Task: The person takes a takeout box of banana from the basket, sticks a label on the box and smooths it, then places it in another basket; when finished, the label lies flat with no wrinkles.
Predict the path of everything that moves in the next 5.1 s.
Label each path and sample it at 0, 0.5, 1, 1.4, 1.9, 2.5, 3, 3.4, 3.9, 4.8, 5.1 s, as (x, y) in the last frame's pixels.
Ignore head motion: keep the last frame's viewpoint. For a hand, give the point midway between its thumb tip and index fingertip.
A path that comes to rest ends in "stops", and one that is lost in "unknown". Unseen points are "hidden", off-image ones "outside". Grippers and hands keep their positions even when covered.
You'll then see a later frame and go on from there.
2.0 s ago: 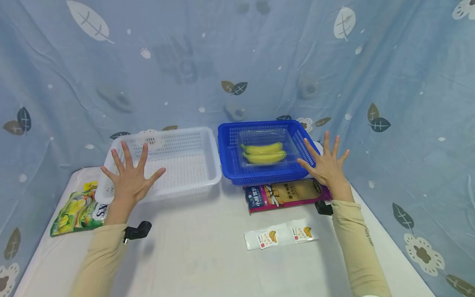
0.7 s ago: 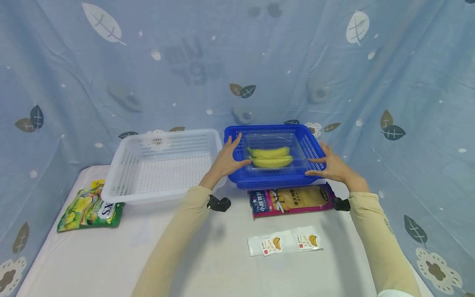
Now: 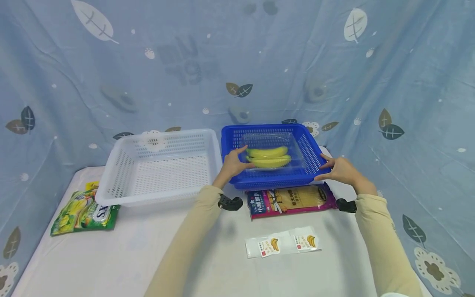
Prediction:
clear plastic box of bananas: (269, 154) (269, 154) (269, 154) (270, 153) (268, 152) (270, 148) (268, 146) (265, 148) (262, 151) (248, 161) (245, 168)
left hand: (253, 155) (254, 154) (257, 152) (258, 153) (263, 155) (260, 152) (255, 149) (250, 151) (244, 154) (225, 168) (220, 181)

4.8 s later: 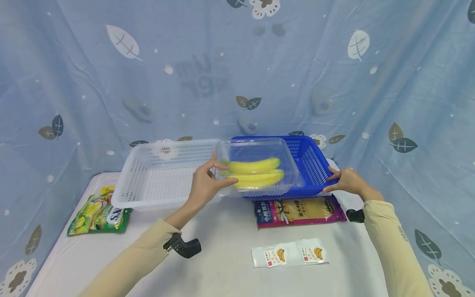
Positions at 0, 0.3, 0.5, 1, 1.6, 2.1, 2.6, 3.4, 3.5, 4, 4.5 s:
clear plastic box of bananas: (255, 169) (252, 176) (251, 184) (251, 206) (237, 233) (212, 239) (193, 240) (190, 237) (190, 235) stops
left hand: (233, 175) (228, 188) (226, 197) (224, 225) (208, 254) (183, 264) (164, 267) (159, 259) (159, 258) stops

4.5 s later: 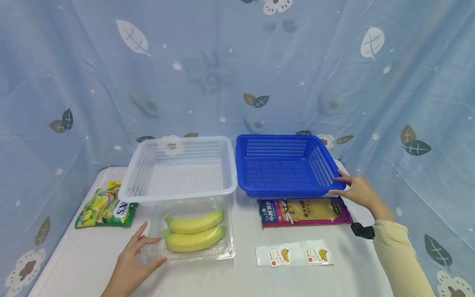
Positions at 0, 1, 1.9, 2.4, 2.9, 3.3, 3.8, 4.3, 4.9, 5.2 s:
white banana label sticker: (280, 257) (280, 257) (280, 257) (280, 257) (280, 257) (280, 257) (280, 257) (278, 256) (279, 257) (291, 245)
left hand: (165, 251) (237, 251) (266, 257) stops
right hand: (334, 187) (315, 233) (294, 253) (290, 253) (286, 254) (288, 255) (287, 256) (286, 255) (290, 254) (302, 244)

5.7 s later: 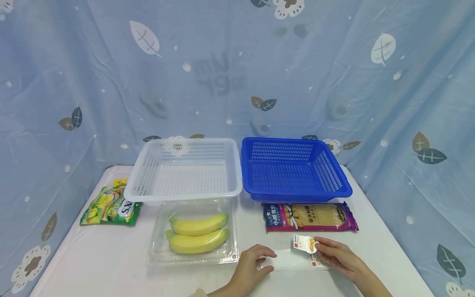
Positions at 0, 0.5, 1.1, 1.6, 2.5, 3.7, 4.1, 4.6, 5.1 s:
white banana label sticker: (304, 243) (303, 239) (299, 238) (291, 231) (255, 219) (215, 219) (207, 222) (201, 228) (201, 229)
left hand: (277, 264) (242, 255) (170, 250) stops
right hand: (319, 244) (318, 240) (314, 237) (302, 231) (266, 217) (222, 213) (212, 214) (202, 220) (200, 224)

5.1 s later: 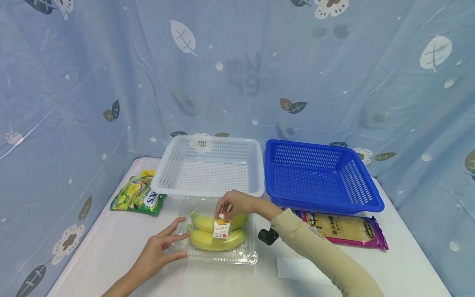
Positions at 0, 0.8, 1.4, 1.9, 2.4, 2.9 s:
white banana label sticker: (221, 227) (219, 231) (221, 228) (221, 228) (224, 229) (230, 231)
left hand: (189, 246) (189, 246) (184, 238) (172, 190) (166, 193) (166, 193)
right hand: (221, 222) (217, 232) (233, 253) (233, 246) (238, 254) (247, 257)

